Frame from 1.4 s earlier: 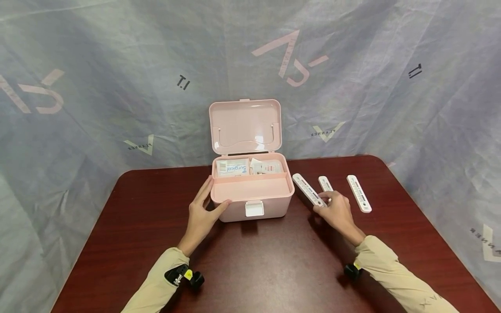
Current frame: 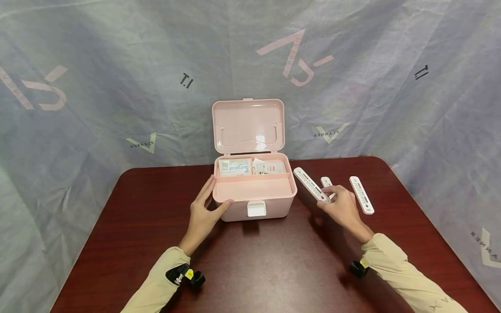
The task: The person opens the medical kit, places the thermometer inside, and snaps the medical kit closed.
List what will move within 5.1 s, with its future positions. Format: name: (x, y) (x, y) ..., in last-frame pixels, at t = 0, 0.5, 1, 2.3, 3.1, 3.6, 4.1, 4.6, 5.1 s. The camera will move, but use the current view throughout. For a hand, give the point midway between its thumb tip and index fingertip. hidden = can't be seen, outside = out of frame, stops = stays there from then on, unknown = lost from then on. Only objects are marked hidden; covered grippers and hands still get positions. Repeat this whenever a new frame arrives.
white thermometer in case: (312, 186) (312, 182) (311, 180) (308, 176) (300, 176) (294, 177) (289, 178) (281, 179) (276, 180)
right hand: (322, 197) (324, 194) (323, 193) (321, 188) (314, 188) (309, 188) (305, 187) (297, 188) (293, 187)

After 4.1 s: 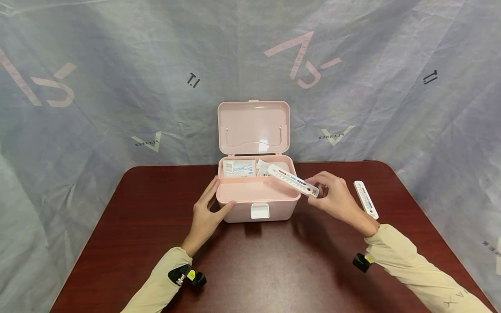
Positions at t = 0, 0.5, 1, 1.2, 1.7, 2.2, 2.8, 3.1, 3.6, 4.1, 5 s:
white thermometer in case: (294, 181) (285, 181) (281, 182) (279, 183) (272, 186) (268, 188) (265, 187) (262, 188) (259, 189) stops
right hand: (310, 191) (302, 191) (298, 190) (296, 191) (290, 191) (286, 192) (282, 190) (281, 191) (278, 191) (275, 191) (272, 193)

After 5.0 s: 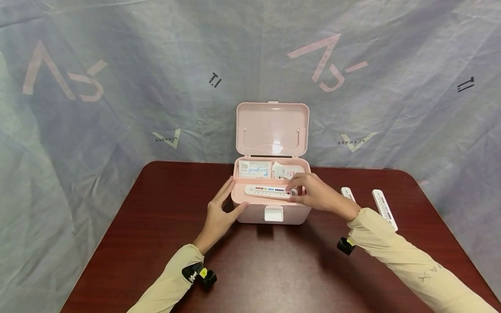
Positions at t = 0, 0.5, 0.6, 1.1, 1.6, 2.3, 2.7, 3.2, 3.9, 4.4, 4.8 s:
right hand: (288, 196) (288, 197) (288, 196) (289, 195) (294, 194) (304, 192) (309, 191) (315, 191) (320, 194) (324, 196) (327, 198)

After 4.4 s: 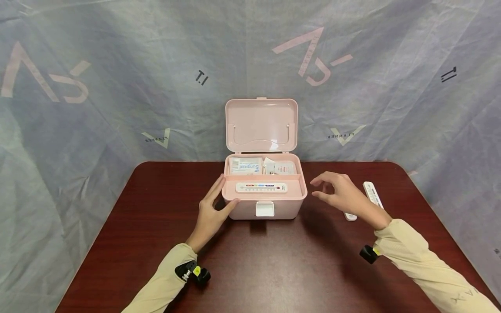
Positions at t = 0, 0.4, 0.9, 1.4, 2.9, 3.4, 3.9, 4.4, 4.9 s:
white thermometer in case: (350, 215) (350, 215) (350, 215) (350, 215) (350, 215) (350, 215) (350, 215) (341, 200) (344, 201)
right hand: (313, 190) (316, 192) (320, 194) (324, 196) (341, 201) (344, 202) (346, 203) (350, 207) (348, 210)

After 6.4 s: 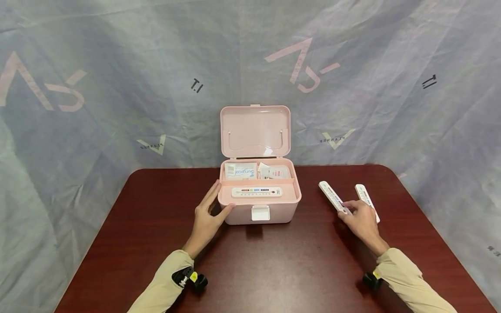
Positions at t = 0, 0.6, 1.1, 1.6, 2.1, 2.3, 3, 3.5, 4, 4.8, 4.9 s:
white thermometer in case: (334, 199) (331, 196) (329, 193) (327, 190) (322, 188) (320, 188) (312, 188) (308, 188) (304, 190) (296, 192) (294, 193)
right hand: (343, 209) (339, 206) (339, 203) (337, 201) (335, 200) (332, 199) (326, 199) (323, 198) (319, 199) (311, 198) (310, 198)

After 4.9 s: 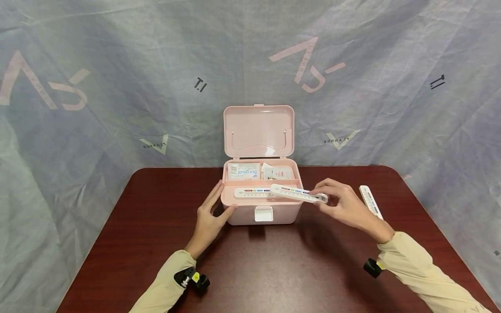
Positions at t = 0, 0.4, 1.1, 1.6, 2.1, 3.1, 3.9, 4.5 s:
white thermometer in case: (298, 194) (293, 195) (283, 197) (280, 197) (276, 198) (276, 196) (270, 196) (266, 196)
right hand: (314, 199) (310, 198) (300, 197) (295, 197) (291, 198) (291, 197) (285, 197) (281, 197)

